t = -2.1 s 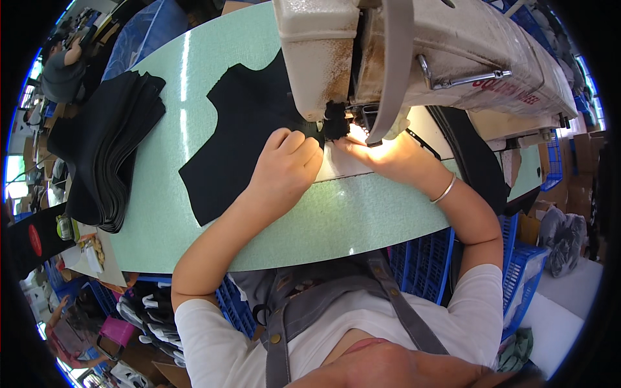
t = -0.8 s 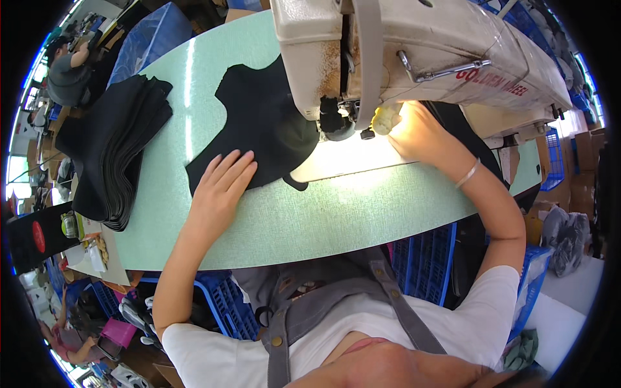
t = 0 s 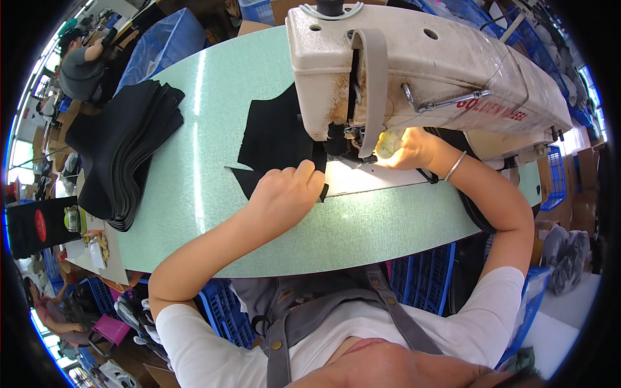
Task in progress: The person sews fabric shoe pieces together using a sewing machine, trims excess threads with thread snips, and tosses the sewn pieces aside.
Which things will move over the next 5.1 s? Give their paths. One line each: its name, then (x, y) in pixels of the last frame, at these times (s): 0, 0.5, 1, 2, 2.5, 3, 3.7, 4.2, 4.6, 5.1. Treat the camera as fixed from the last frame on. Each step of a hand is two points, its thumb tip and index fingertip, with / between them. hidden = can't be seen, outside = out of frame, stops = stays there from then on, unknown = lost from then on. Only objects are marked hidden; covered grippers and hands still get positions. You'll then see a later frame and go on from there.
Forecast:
grey sewn shoe bootie: hidden hidden hidden hidden hidden hidden (216, 189) (244, 256) (240, 255) (235, 254)
black thread snips: (428, 175) (428, 175) (428, 175) (434, 133) (428, 133) (422, 133) (428, 171) stops
left hand: (299, 189)/(305, 182) (309, 191)/(320, 174) (318, 190)/(326, 180) (305, 42)/(312, 38) (300, 64)/(305, 58) (312, 59)/(312, 53) (172, 196)/(189, 171) (202, 279)/(220, 225) (239, 281)/(249, 217) (257, 256)/(265, 196)
right hand: (367, 160)/(357, 153) (366, 172)/(358, 164) (357, 173)/(352, 164) (436, 146)/(440, 141) (429, 117)/(427, 100) (421, 151)/(424, 144) (350, 224)/(330, 210) (262, 220)/(257, 217) (293, 267)/(283, 267) (294, 308)/(292, 305)

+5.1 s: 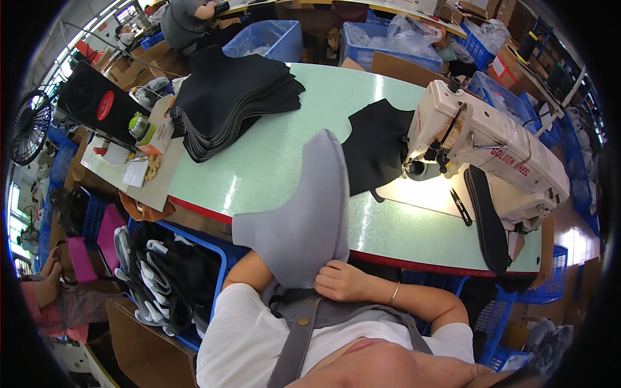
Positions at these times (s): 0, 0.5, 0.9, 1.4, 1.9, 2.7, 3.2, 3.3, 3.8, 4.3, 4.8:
black fabric shoe upper with grey lining: (376, 145) (376, 145) (376, 145) (376, 145) (377, 139) (364, 153) (375, 146) (378, 145) (386, 145) (382, 150) (376, 141)
grey sewn shoe bootie: (306, 218) (318, 239) (378, 256) (458, 245) (514, 302) hidden hidden hidden hidden hidden hidden
left hand: (337, 217)/(356, 179) (360, 225)/(373, 203) (364, 264)/(377, 244) (383, 273)/(375, 267) (355, 201)/(371, 172) (306, 200)/(334, 164) (342, 176)/(364, 172) (352, 172)/(373, 170) (382, 180)/(382, 175) (385, 185)/(384, 180) (377, 183)/(391, 174)
right hand: (324, 291)/(324, 287) (357, 271)/(365, 257) (420, 241)/(422, 238) (527, 274)/(521, 271) (567, 297)/(567, 296) (538, 244)/(543, 229) (444, 177)/(443, 175) (443, 178)/(441, 175) (436, 184)/(425, 178) (431, 184)/(423, 174) (419, 185)/(414, 171)

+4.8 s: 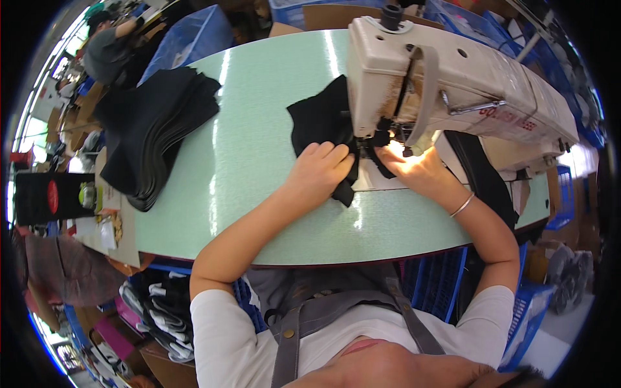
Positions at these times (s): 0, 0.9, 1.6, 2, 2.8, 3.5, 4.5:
black fabric shoe upper with grey lining: (323, 121) (327, 132) (329, 125) (329, 125) (329, 123) (336, 127) (332, 129)
left hand: (337, 172)/(352, 157) (347, 181)/(357, 167) (347, 184)/(359, 171) (346, 187)/(359, 176) (339, 188)/(357, 177) (340, 185)/(356, 175) (336, 192)/(356, 175)
right hand: (392, 161)/(381, 145) (388, 185)/(375, 163) (377, 185)/(373, 164) (378, 181)/(374, 168) (408, 171)/(405, 159) (390, 182)/(389, 170) (384, 189)/(378, 168)

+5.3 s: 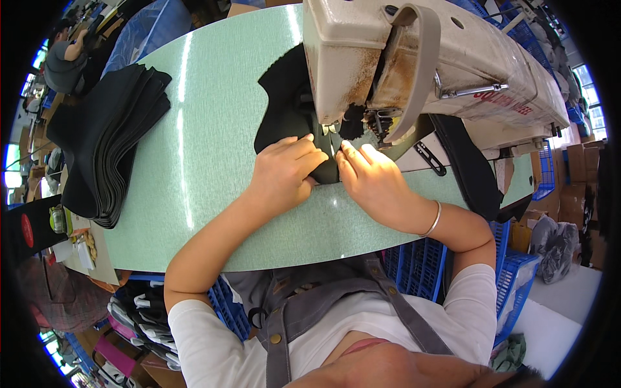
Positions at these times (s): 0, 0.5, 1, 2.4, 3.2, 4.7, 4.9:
black fabric shoe upper with grey lining: (289, 109) (288, 103) (284, 90) (294, 100) (293, 92) (295, 98) (294, 98)
left hand: (304, 175)/(322, 156) (308, 165)/(321, 154) (311, 154)/(317, 145) (309, 151)/(319, 142) (305, 144)/(312, 135) (297, 159)/(302, 153) (297, 158)/(302, 153)
right hand: (354, 175)/(344, 153) (351, 172)/(345, 155) (383, 143)/(379, 133) (351, 164)/(339, 146) (352, 159)/(337, 143) (352, 142)/(347, 132) (355, 142)/(348, 133)

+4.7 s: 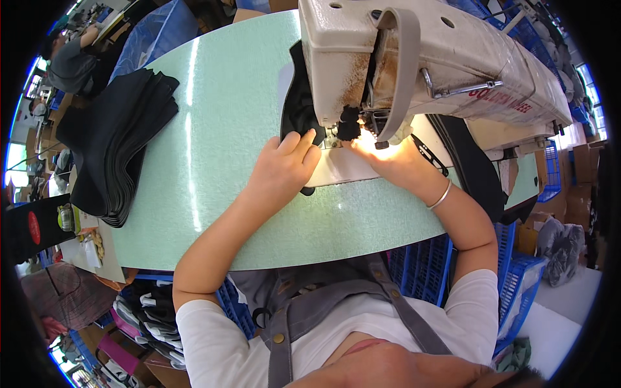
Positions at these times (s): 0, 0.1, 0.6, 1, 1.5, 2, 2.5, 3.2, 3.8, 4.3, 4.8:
black fabric shoe upper with grey lining: (299, 102) (298, 102) (298, 102) (301, 106) (302, 111) (298, 111) (304, 118) (304, 114) (301, 107) (297, 94) (292, 85)
left hand: (301, 161)/(306, 156) (301, 161)/(305, 155) (301, 160)/(306, 154) (301, 165)/(307, 160) (309, 169)/(316, 160) (295, 163)/(306, 151) (308, 179)/(314, 169) (311, 169)/(326, 154) (310, 163)/(326, 151) (317, 148)/(318, 137) (297, 153)/(304, 141)
right hand: (354, 145)/(350, 135) (357, 144)/(351, 135) (357, 146)/(350, 137) (356, 149)/(353, 139) (358, 156)/(347, 146) (389, 147)/(364, 143) (369, 160)/(362, 153) (361, 161)/(344, 145) (363, 158)/(345, 143) (350, 146)/(348, 140) (361, 142)/(351, 135)

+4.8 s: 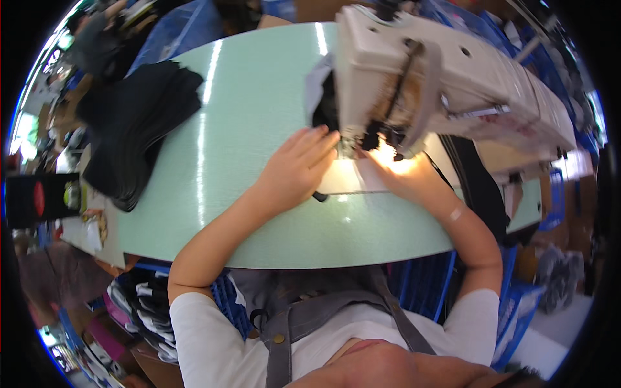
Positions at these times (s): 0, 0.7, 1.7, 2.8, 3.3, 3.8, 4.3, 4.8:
black fabric shoe upper: (128, 116) (125, 114) (283, 232) (314, 249) (316, 245) (311, 233) (310, 233) (319, 231)
black fabric sole piece: (481, 186) (466, 166) (468, 183) (459, 181) (462, 181) (459, 172) (464, 173) (475, 177)
left hand: (321, 160)/(328, 150) (154, 102)/(136, 107) (319, 205)/(330, 179) (351, 207)/(346, 165) (353, 202)/(350, 158) (354, 193)/(349, 157) (351, 193)/(349, 156) (348, 221)/(348, 165)
right hand: (381, 157)/(373, 150) (459, 137)/(466, 133) (386, 175)/(373, 158) (381, 180)/(367, 158) (381, 176)/(369, 157) (381, 168)/(376, 158) (377, 164)/(373, 151) (382, 168)/(369, 155)

